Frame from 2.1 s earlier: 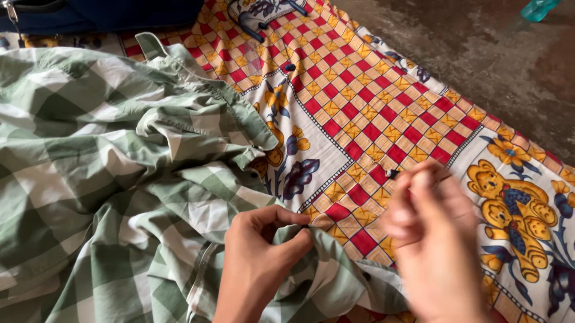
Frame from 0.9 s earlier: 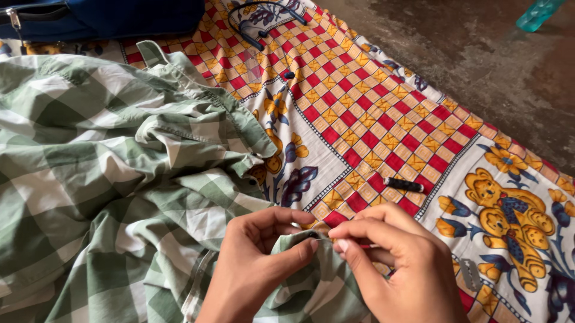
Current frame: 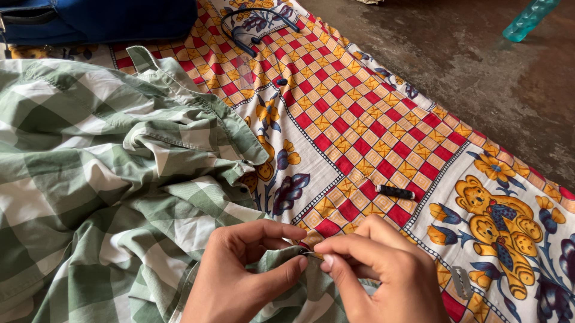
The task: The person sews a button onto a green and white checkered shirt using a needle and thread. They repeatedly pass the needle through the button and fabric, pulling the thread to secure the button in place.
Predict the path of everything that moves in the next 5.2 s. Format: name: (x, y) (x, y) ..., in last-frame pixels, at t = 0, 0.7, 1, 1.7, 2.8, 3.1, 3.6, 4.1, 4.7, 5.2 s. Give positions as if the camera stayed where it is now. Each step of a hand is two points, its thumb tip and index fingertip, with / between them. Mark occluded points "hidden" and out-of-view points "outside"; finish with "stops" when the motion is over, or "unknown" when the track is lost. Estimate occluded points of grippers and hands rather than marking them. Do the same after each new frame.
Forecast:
sewing needle with thread: (312, 254) (309, 248) (308, 254) (305, 256) (517, 46) (495, 26) (504, 21) (398, 164) (317, 273) hidden
small black button: (304, 252) (302, 251) (302, 252) (300, 255) (312, 264) (311, 262) hidden hidden hidden hidden
left hand: (302, 265)/(304, 240) (295, 266)/(297, 240) (296, 266)/(298, 242) (296, 269)/(299, 245) (305, 276)/(311, 246) (291, 275)/(325, 255) (307, 261)/(313, 254) (309, 278)/(319, 265) (316, 285)/(317, 264) (310, 291)/(320, 275)
right hand: (333, 258)/(321, 248) (335, 255)/(326, 245) (331, 261)/(323, 251) (324, 262)/(317, 253) (533, 63)/(520, 58) (519, 44)/(501, 41) (525, 42)/(513, 41) (490, 91)/(494, 82) (337, 275)/(330, 266) (334, 280)/(326, 272)

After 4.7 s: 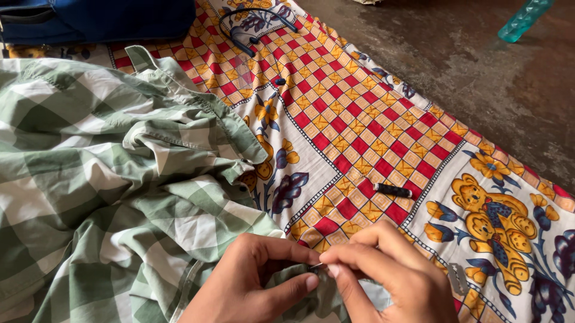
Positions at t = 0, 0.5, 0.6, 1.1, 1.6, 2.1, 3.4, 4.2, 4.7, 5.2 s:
green and white checkered shirt: (136, 194) (137, 193) (137, 192) (137, 191) (140, 189) (142, 191) (128, 218) (133, 205) (134, 204) (144, 230)
sewing needle with thread: (318, 265) hidden hidden hidden (319, 251) hidden hidden hidden hidden hidden
left hand: (318, 277)/(318, 257) (311, 283)/(321, 268) (310, 280)/(318, 266) (304, 276)/(309, 258) (307, 266)/(315, 244) (290, 250)/(302, 217) (294, 271)/(295, 262) (290, 251)/(298, 244) (290, 258)/(295, 250) (310, 282)/(315, 272)
right hand: (338, 267)/(331, 258) (335, 272)/(327, 264) (332, 274)/(324, 266) (334, 273)/(322, 262) (337, 262)/(330, 250) (332, 263)/(327, 250) (302, 272)/(299, 270) (307, 272)/(294, 258) (297, 272)/(292, 267) (315, 270)/(305, 267)

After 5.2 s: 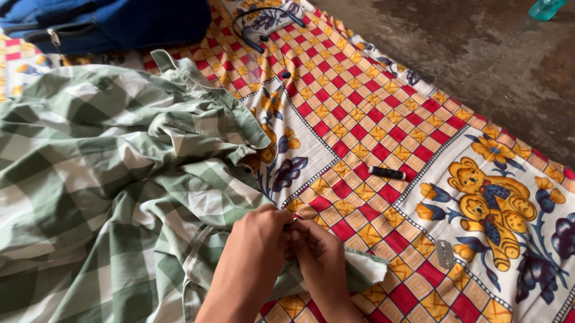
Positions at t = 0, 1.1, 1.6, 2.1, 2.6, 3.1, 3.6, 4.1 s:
green and white checkered shirt: (144, 188) (120, 187) (116, 193) (120, 171) (133, 176) stops
sewing needle with thread: hidden hidden hidden hidden (302, 194) (329, 159) (343, 98) (361, 64)
small black button: hidden hidden hidden hidden (294, 222) (300, 235) (301, 238) hidden
left hand: (283, 238)/(288, 231) (274, 218)/(275, 208) (274, 223)/(277, 212) (280, 226)/(283, 213) (290, 235)/(287, 219) (291, 239)/(295, 214) (292, 241)/(297, 217) (296, 245)/(301, 218)
right hand: (293, 233)/(285, 231) (414, 230)/(402, 225) (421, 221)/(413, 213) (337, 209)/(332, 196) (302, 202)/(295, 201) (338, 158)/(331, 160) (344, 104)/(338, 105) (363, 68)/(357, 69)

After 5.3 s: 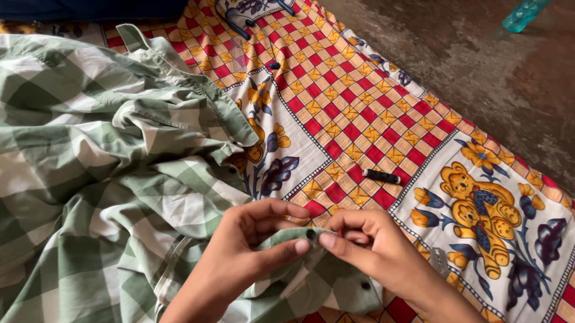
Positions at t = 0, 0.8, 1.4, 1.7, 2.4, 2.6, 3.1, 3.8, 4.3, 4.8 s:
green and white checkered shirt: (128, 179) (135, 179) (130, 183) (132, 183) (143, 182) (143, 182) (131, 181) (128, 181) (131, 180) (132, 178)
small black button: (311, 234) (327, 258) (329, 258) (328, 258) (343, 280) (342, 281) (332, 272) (317, 261) (325, 267) hidden
left hand: (305, 248)/(306, 221) (322, 278)/(331, 253) (319, 269)/(332, 255) (318, 266)/(327, 258) (327, 290)/(340, 277) (325, 292)/(340, 276) (321, 282)/(331, 272) (312, 268)/(307, 249) (311, 271)/(320, 259) (309, 267)/(316, 256)
right hand: (323, 239)/(321, 246) (362, 170)/(347, 173) (339, 165)/(331, 162) (341, 174)/(330, 168) (339, 168)/(330, 169) (333, 168)/(326, 168) (324, 212)/(311, 209) (336, 273)/(328, 260) (337, 287)/(330, 263) (335, 286)/(330, 265)

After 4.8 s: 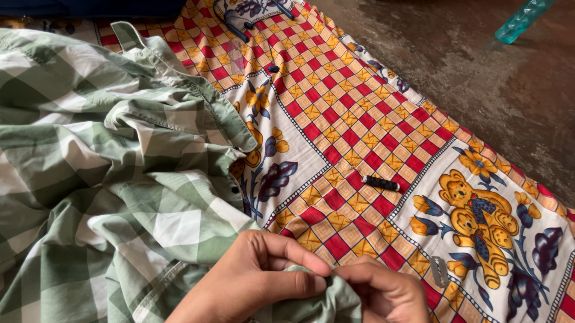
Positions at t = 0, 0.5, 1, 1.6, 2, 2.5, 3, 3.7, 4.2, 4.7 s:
green and white checkered shirt: (121, 184) (124, 185) (128, 179) (131, 178) (132, 180) (133, 177) (121, 177) (117, 176) (117, 177) (121, 172)
sewing needle with thread: hidden hidden hidden hidden hidden hidden hidden hidden (335, 235) (321, 235)
small black button: hidden hidden hidden (312, 283) (312, 284) hidden hidden hidden (300, 238) (305, 240)
left hand: (314, 285)/(322, 272) (302, 276)/(308, 268) (305, 286)/(307, 278) (308, 287)/(312, 277) (305, 289)/(310, 279) (309, 290)/(311, 280) (300, 252)/(296, 241) (286, 244)/(282, 229) (298, 246)/(301, 225) (295, 245)/(303, 230)
right hand: (338, 303)/(333, 280) (317, 282)/(329, 257) (316, 288)/(324, 268) (322, 287)/(319, 274) (321, 288)/(319, 275) (320, 291)/(319, 277) (311, 254)/(310, 249) (545, 221)/(549, 213) (352, 234)/(342, 201) (335, 234)/(318, 202)

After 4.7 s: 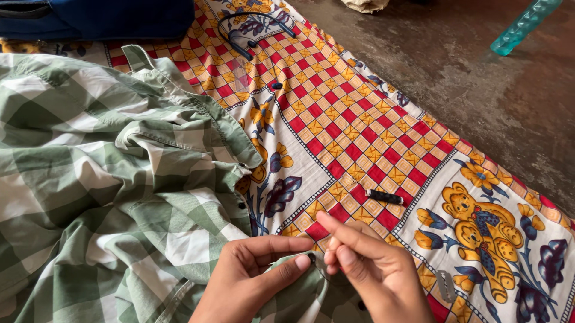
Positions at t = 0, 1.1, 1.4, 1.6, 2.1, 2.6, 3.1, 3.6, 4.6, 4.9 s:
green and white checkered shirt: (131, 195) (133, 197) (132, 198) (131, 198) (121, 201) (120, 206) (121, 208) (125, 204) (116, 204) (118, 206)
sewing needle with thread: (327, 253) (323, 261) (312, 260) (309, 258) hidden hidden hidden (313, 231) (355, 161) hidden
small black button: (311, 257) (309, 258) hidden hidden hidden hidden hidden hidden (337, 292) (334, 286)
left hand: (302, 264)/(308, 247) (297, 267)/(304, 248) (299, 265)/(302, 253) (292, 263)/(296, 244) (297, 267)/(301, 256) (283, 252)/(288, 242) (301, 263)/(306, 253) (302, 261)/(299, 240) (329, 313)/(327, 275) (325, 301)/(321, 276)
right hand: (340, 252)/(322, 220) (334, 269)/(342, 216) (327, 276)/(327, 220) (319, 270)/(314, 224) (305, 254)/(321, 238) (313, 275)/(306, 247) (318, 253)/(326, 226) (325, 233)/(319, 229) (354, 157)/(354, 156) (322, 243)/(315, 234)

